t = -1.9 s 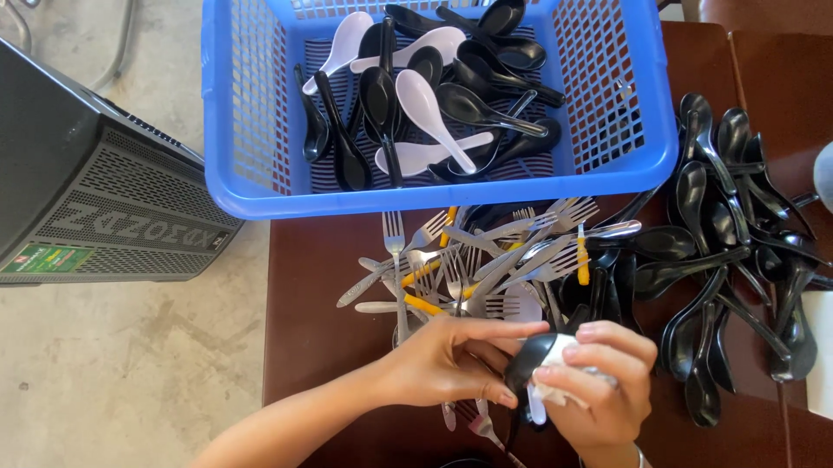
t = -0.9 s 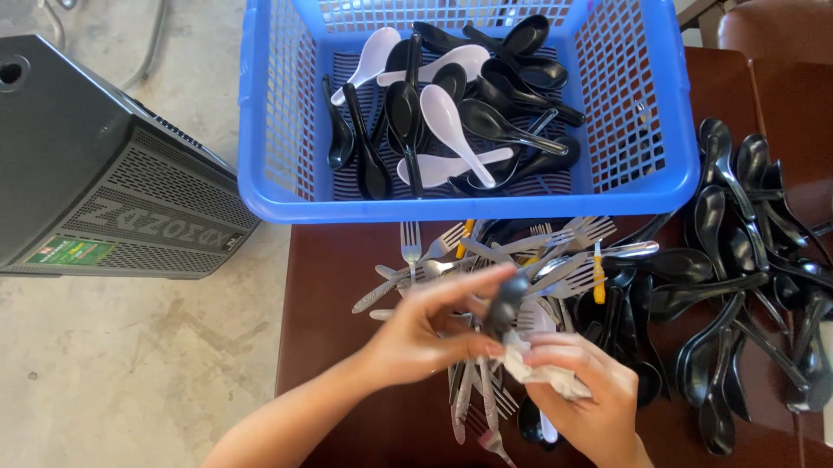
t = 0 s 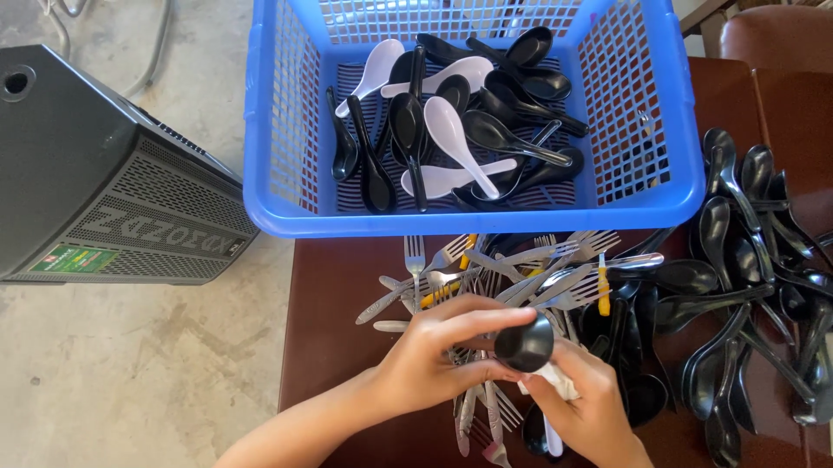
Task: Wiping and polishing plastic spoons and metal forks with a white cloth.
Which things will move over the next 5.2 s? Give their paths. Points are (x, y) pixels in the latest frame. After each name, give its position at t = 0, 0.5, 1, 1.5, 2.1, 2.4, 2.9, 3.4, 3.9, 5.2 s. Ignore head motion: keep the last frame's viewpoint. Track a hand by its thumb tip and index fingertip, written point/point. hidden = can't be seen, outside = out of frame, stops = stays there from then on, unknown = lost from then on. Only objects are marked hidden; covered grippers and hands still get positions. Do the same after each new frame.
white cloth: (553, 378) (536, 374) (556, 382) (600, 375) (597, 400) (564, 384) (529, 384) (520, 391) (531, 385) (568, 364)
black plastic soup spoon: (525, 346) (463, 287) (460, 294) (550, 363) (552, 378) (540, 342) (461, 292) (452, 284) (535, 335) (529, 353)
left hand: (512, 378)/(534, 307) (472, 322)/(454, 236) (450, 308)/(451, 221) (522, 405)/(550, 332) (527, 423)/(554, 352) (525, 388)/(542, 315) (462, 321)/(473, 266) (463, 322)/(459, 252) (492, 341)/(521, 317) (488, 387)/(525, 347)
right hand: (527, 371)/(529, 338) (527, 375)/(524, 355) (544, 387)/(544, 364) (568, 368)/(586, 350) (552, 373)/(598, 374) (533, 371)/(551, 343) (509, 385)/(522, 355) (497, 408)/(508, 385) (506, 382)/(514, 365) (580, 353)/(583, 336)

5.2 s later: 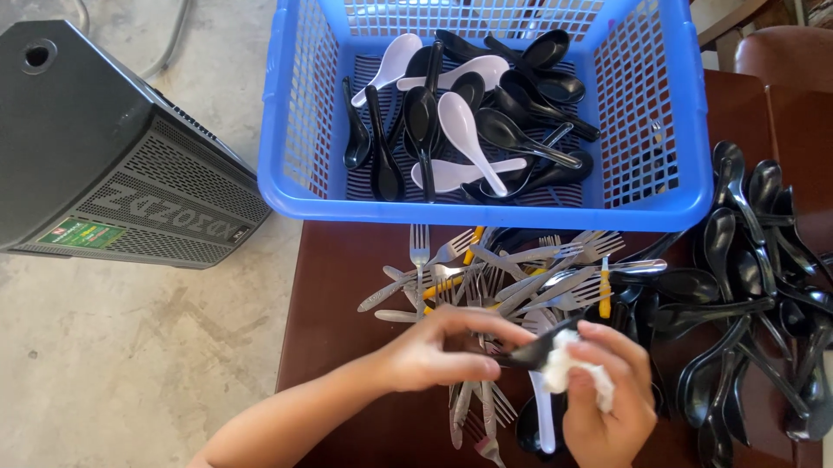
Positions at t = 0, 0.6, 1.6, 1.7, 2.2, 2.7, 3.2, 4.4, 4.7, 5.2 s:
white cloth: (573, 365) (572, 340) (618, 335) (616, 337) (620, 338) (569, 358) (593, 342) (534, 381) (613, 365) (627, 351)
black plastic soup spoon: (540, 348) (443, 162) stops
black plastic soup spoon: hidden hidden hidden hidden (490, 264) (510, 401) (470, 443) (504, 360) (543, 358) (557, 356)
left hand: (494, 382)/(532, 345) (427, 303)/(399, 188) (497, 289)/(494, 238) (495, 289)/(487, 238) (475, 332)/(456, 305) (469, 362)/(502, 353) (482, 446)/(520, 422) (499, 360)/(498, 338) (511, 364)/(528, 348) (515, 386)/(541, 364)
right hand: (585, 355)/(588, 338) (589, 334)/(574, 314) (623, 316)/(618, 309) (621, 317)/(619, 311) (628, 319)/(631, 308) (600, 344)/(598, 331) (612, 326)/(607, 313) (496, 397)/(509, 361) (548, 365)/(562, 347) (649, 333)/(659, 319)

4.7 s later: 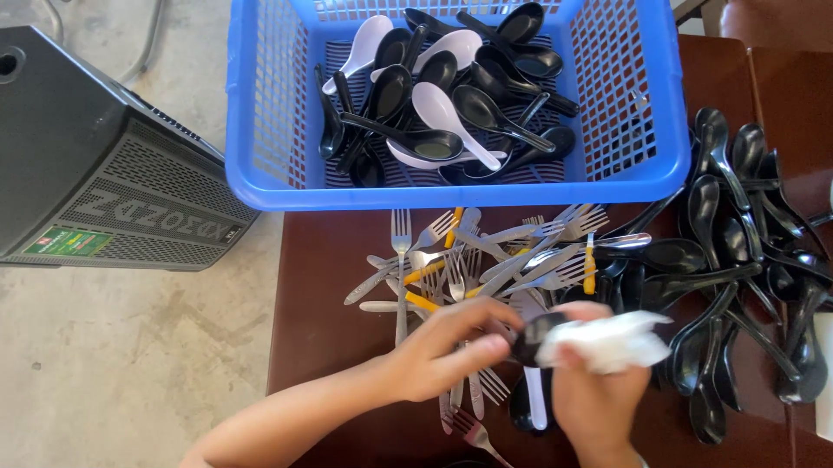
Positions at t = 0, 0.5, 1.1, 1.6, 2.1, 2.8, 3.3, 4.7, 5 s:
white cloth: (605, 342) (618, 328) (527, 343) (455, 369) (512, 345) (606, 344) (551, 339) (546, 343) (544, 366)
black plastic soup spoon: (534, 338) (547, 335) (488, 354) (517, 299) (542, 280) (540, 316) (548, 307) (519, 326) (513, 342)
left hand: (500, 345)/(518, 328) (505, 366)/(532, 344) (469, 317)/(464, 377) (423, 285)/(507, 308) (500, 322)/(510, 305) (504, 324)/(512, 287) (515, 345)/(526, 299) (517, 367)/(530, 289) (509, 387)/(526, 286)
right hand: (540, 345)/(554, 327) (640, 309)/(650, 293) (527, 351)/(526, 326) (477, 376)/(464, 358) (514, 346)/(519, 338) (592, 343)/(632, 329) (549, 335)/(577, 329) (531, 344)/(562, 322) (529, 370)/(526, 335)

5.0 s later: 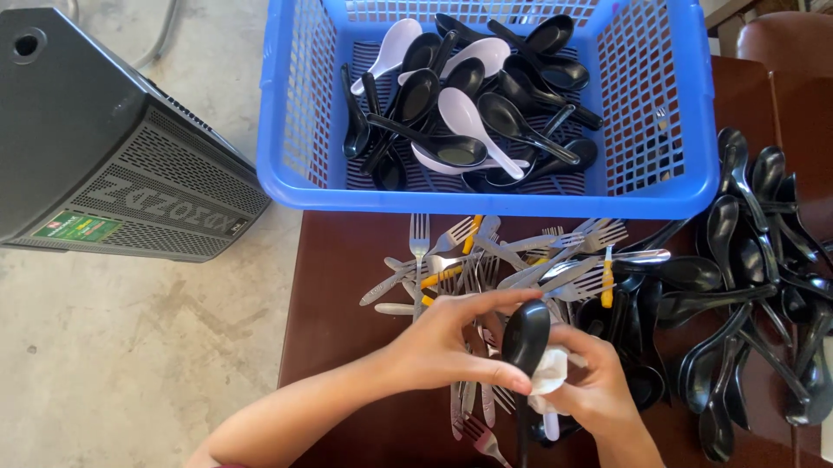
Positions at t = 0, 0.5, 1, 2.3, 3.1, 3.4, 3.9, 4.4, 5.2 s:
white cloth: (549, 373) (555, 353) (576, 370) (559, 364) (589, 363) (561, 355) (471, 396) (476, 388) (778, 308)
black plastic soup spoon: (525, 348) (528, 331) (539, 355) (531, 325) (546, 349) (544, 323) (392, 226) (353, 177) (520, 108)
left hand: (520, 393)/(538, 293) (520, 375)/(543, 284) (528, 401)/(562, 314) (511, 369)/(536, 287) (514, 391)/(550, 327) (515, 373)/(540, 305) (396, 251)/(342, 206) (333, 221)/(332, 189) (490, 308)/(511, 301)
right hand: (534, 377)/(533, 342) (527, 359)/(541, 318) (559, 348)/(578, 337) (530, 354)/(543, 333) (552, 341)/(577, 331) (544, 333)/(566, 324) (491, 388)/(478, 364) (489, 388)/(479, 361) (774, 302)/(787, 288)

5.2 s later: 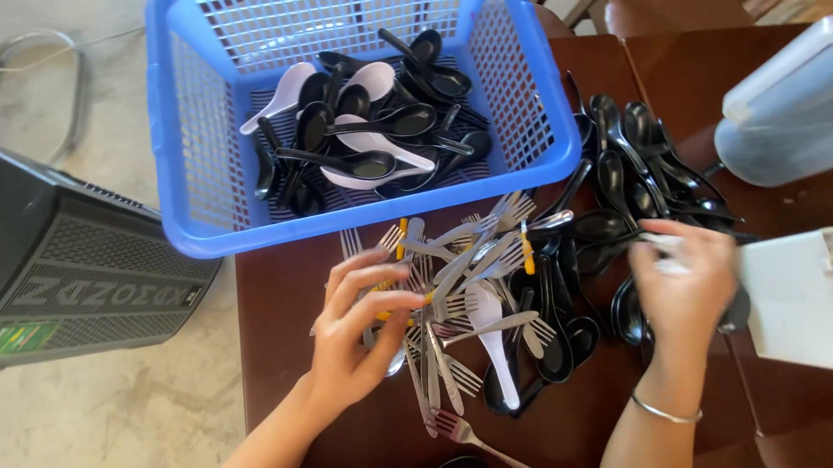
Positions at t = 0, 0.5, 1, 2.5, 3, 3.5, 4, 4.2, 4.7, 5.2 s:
white cloth: (664, 251) (611, 257) (565, 326) (518, 331) (492, 348) (519, 340) (483, 373) (476, 377) (521, 367) (497, 352)
black plastic soup spoon: (609, 252) (630, 255) (543, 352) (468, 346) (463, 331) (473, 346) (462, 320) (457, 324) (484, 353) (457, 328)
left hand: (403, 309)/(415, 297) (407, 324)/(423, 319) (473, 364)/(480, 299) (459, 369)/(477, 311) (455, 365)/(464, 295) (464, 381)/(478, 311) (449, 360)/(449, 281) (443, 363)/(453, 281) (474, 402)/(482, 326) (455, 363)/(461, 284)
right hand: (660, 246)/(665, 232) (592, 253)/(588, 237) (560, 331)/(574, 314) (488, 342)/(514, 330) (465, 348)/(481, 318) (481, 325)/(506, 315) (470, 364)/(465, 336) (465, 371)/(454, 346) (483, 353)/(504, 335) (470, 355)/(490, 319)

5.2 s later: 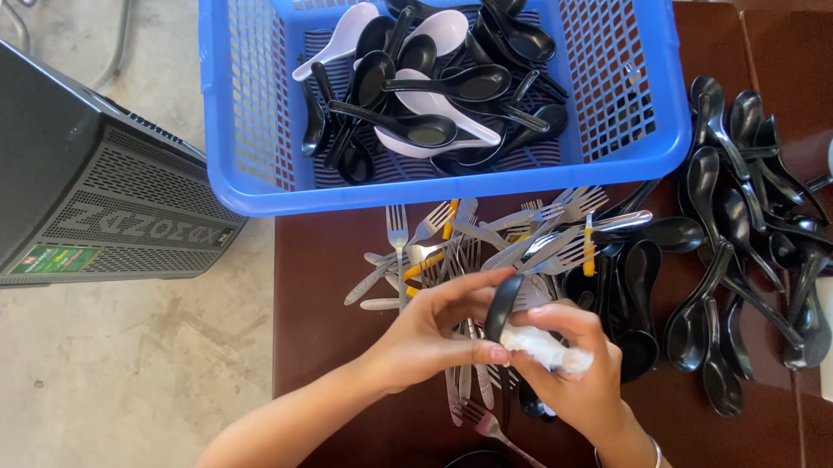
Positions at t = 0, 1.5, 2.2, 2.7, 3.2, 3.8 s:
white cloth: (544, 350) (541, 353) (539, 376) (518, 362) (508, 363) (553, 385)
black plastic soup spoon: (501, 319) (500, 312) (497, 335) (484, 319) (404, 274) (517, 312)
left hand: (500, 360)/(511, 271) (502, 365)/(512, 265) (491, 382)/(518, 293) (484, 365)/(502, 274) (412, 310)/(377, 197) (491, 350)/(506, 324)
right hand: (511, 348)/(540, 313) (503, 357)/(517, 323) (493, 367)/(509, 348) (496, 349)/(505, 326) (491, 365)/(498, 335) (496, 357)/(530, 341)

